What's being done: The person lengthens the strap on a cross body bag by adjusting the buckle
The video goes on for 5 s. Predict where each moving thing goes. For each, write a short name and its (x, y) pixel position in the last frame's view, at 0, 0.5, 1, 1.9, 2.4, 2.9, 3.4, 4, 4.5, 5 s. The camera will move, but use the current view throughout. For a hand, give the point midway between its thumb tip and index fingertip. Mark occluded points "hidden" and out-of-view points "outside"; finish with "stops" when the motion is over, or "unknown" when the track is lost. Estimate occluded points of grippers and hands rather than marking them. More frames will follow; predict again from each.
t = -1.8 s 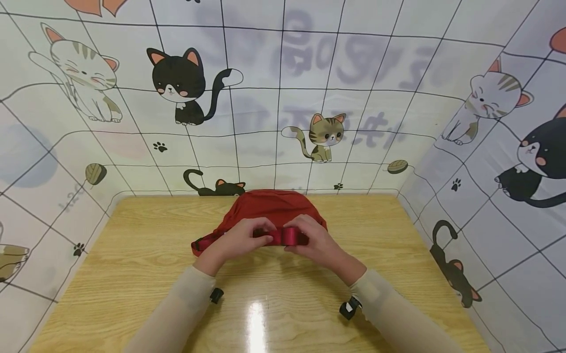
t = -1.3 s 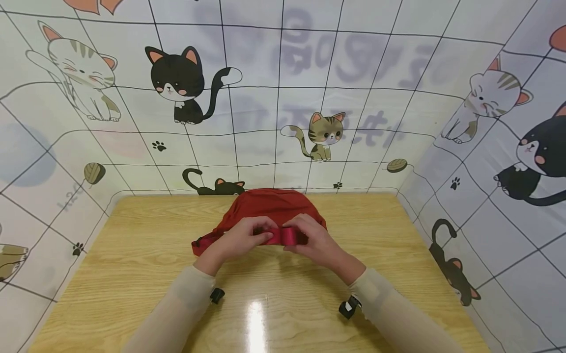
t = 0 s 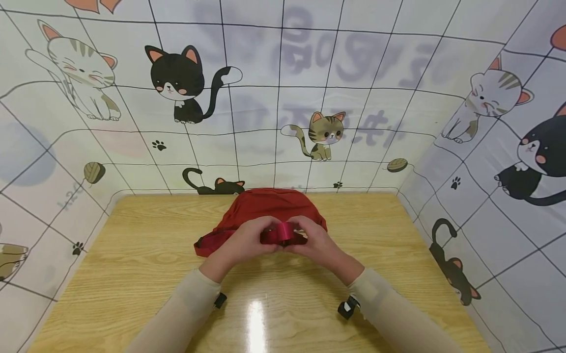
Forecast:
right hand: (288, 239) (286, 237) (294, 232) (288, 235) (304, 230) (303, 233) (295, 235) (299, 234) (311, 228) (316, 247)

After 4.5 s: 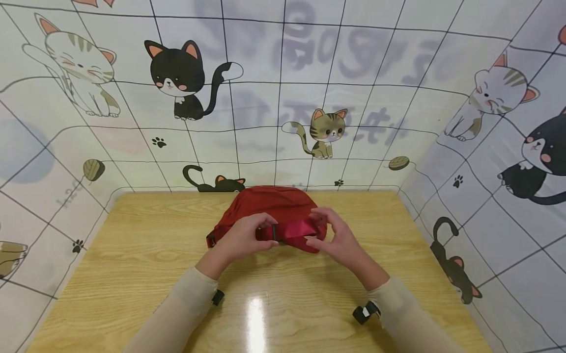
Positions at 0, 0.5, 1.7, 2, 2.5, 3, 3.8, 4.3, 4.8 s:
right hand: (312, 227) (317, 245) (328, 243) (332, 240) (322, 238) (309, 242) (322, 241) (300, 244) (308, 244)

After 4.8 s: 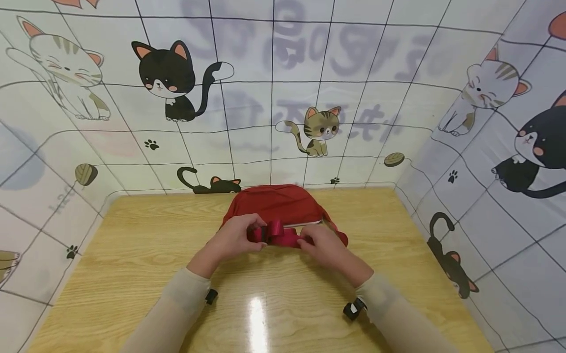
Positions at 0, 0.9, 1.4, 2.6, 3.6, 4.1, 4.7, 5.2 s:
right hand: (305, 244) (329, 241) (334, 240) (287, 239) (295, 239) (303, 238) (283, 234) (276, 236)

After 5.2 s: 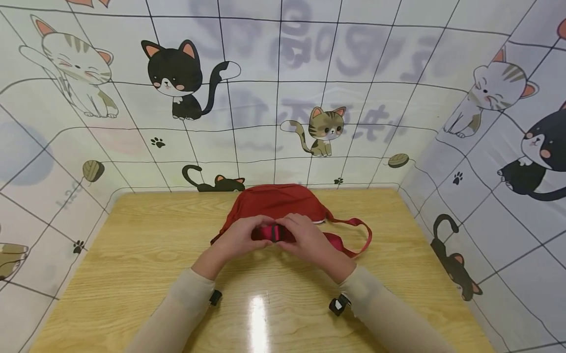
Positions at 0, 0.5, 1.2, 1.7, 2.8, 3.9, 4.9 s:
left hand: (276, 234) (263, 238) (267, 239) stops

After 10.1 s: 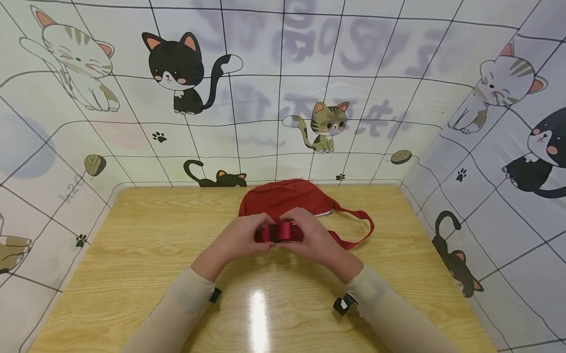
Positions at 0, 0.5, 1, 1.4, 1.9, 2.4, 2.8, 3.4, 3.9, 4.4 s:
left hand: (276, 237) (276, 238) (275, 238) (273, 238) (270, 237) (269, 236) stops
right hand: (283, 234) (285, 236) (280, 235) (283, 232) (291, 231) (296, 229) (302, 231) (305, 236) (312, 235) (322, 234)

